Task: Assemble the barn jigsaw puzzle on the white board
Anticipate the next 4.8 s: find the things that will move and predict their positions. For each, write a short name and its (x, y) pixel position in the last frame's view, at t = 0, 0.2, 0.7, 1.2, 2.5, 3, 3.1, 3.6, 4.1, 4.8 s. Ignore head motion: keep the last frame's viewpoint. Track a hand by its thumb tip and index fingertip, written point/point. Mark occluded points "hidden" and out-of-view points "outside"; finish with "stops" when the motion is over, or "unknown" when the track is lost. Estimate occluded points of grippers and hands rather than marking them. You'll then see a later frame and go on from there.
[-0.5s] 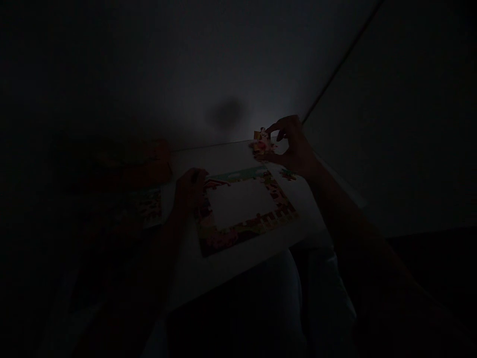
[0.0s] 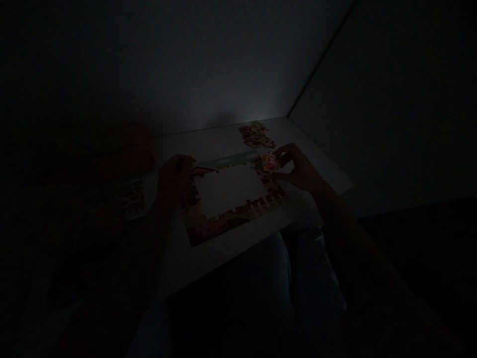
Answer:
cow face puzzle piece: (268, 162) (269, 165) (242, 181) (237, 183) stops
green and pink puzzle piece: hidden hidden hidden hidden (293, 141) (294, 153) (294, 156) (264, 182) (250, 190) (249, 195)
left hand: (191, 159)/(194, 164) (190, 159)/(193, 164) (190, 159)/(194, 163) (192, 159)/(193, 165) (193, 160)/(192, 166) (191, 161)/(191, 166) (192, 161)/(191, 167) (240, 205)/(243, 188) (240, 207)/(242, 184) (239, 210)/(247, 199)
right hand: (268, 174)/(275, 155) (268, 177)/(274, 160) (243, 194)/(243, 175) (263, 158)/(268, 150) (270, 167)/(297, 139) unknown

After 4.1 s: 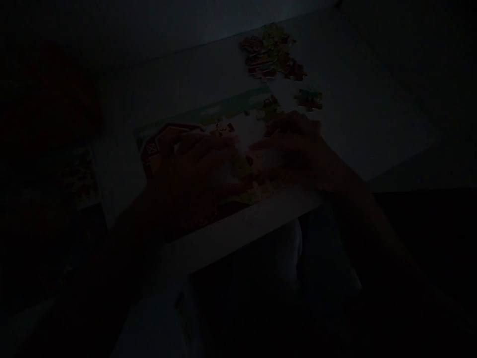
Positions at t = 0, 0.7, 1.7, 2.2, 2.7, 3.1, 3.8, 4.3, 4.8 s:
cow face puzzle piece: (223, 130) (223, 130) (221, 133) (229, 140) (232, 146) stops
left hand: (235, 185)/(239, 150) (234, 189)/(247, 172) (217, 167)/(219, 143) (225, 178)/(231, 149) (234, 186)/(238, 156) (234, 187)/(241, 161) (186, 137)/(193, 133) stops
right hand: (258, 175)/(251, 150) (257, 166)/(252, 150) (230, 147)/(221, 129) (239, 147)/(239, 133) (240, 154)/(243, 139) (237, 151)/(242, 138) (267, 92)/(283, 73) (253, 79)/(271, 77) (273, 72)/(289, 61)

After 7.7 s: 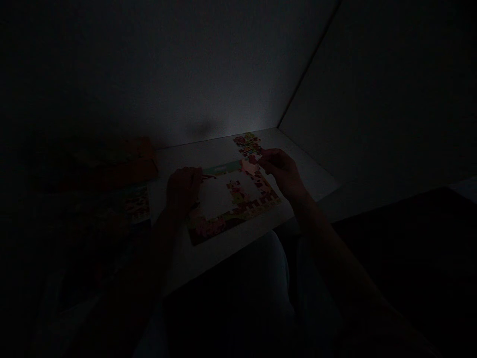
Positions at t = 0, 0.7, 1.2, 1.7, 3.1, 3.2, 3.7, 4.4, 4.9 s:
pink puzzle piece with brown spots: (250, 167) (256, 174) (253, 186) (252, 194) stops
left hand: (200, 169)/(200, 179) (200, 169)/(200, 178) (200, 169)/(200, 179) (201, 169)/(200, 179) (203, 170)/(200, 180) (202, 169)/(200, 180) (204, 177)/(202, 178) (242, 210)/(243, 189) (254, 225)/(254, 196)
right hand: (258, 163)/(262, 157) (253, 173)/(254, 171) (252, 181)/(249, 179) (259, 211)/(254, 198) (254, 214)/(251, 195) (255, 212)/(251, 195) (254, 215)/(253, 195) (254, 210)/(261, 187) (258, 206)/(259, 189)

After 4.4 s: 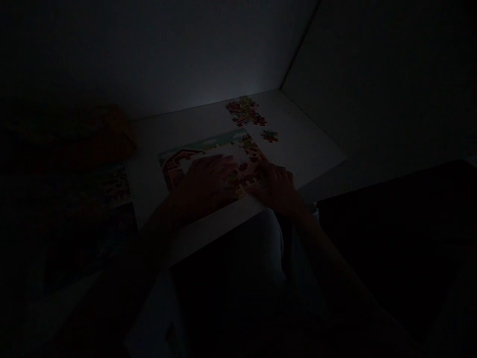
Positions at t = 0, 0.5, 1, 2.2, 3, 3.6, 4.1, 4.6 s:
left hand: (234, 188)/(235, 165) (247, 203)/(248, 172) (251, 209)/(248, 172) (249, 213)/(247, 165) (246, 208)/(251, 185) (247, 211)/(253, 184) (249, 211)/(249, 174) (242, 193)/(244, 169)
right hand: (247, 187)/(256, 162) (253, 183)/(254, 163) (255, 178)/(255, 161) unknown

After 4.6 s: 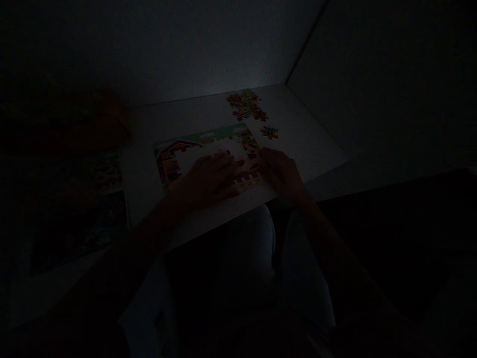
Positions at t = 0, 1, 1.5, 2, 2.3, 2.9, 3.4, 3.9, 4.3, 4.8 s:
dark red puzzle piece: (261, 116) (261, 116) (262, 118) (269, 122) (269, 124) (271, 115) (261, 127) (208, 170) (201, 171) (193, 163)
left hand: (236, 189)/(239, 165) (172, 138)/(171, 144) (172, 136)/(173, 144) (172, 135)/(172, 144) (173, 135)/(173, 144) (174, 135)/(174, 145) (175, 136)/(173, 144) (160, 124)/(174, 142) (164, 126)/(169, 137) (175, 150)/(174, 149)
right hand: (262, 166)/(256, 152) (252, 130)/(257, 121) (257, 124)/(265, 118) (256, 124)/(271, 123) (259, 126)/(273, 127) (268, 108)/(272, 108) (260, 114)/(261, 111) (207, 153)/(212, 146) (209, 182)/(200, 161) (195, 172)/(197, 158)

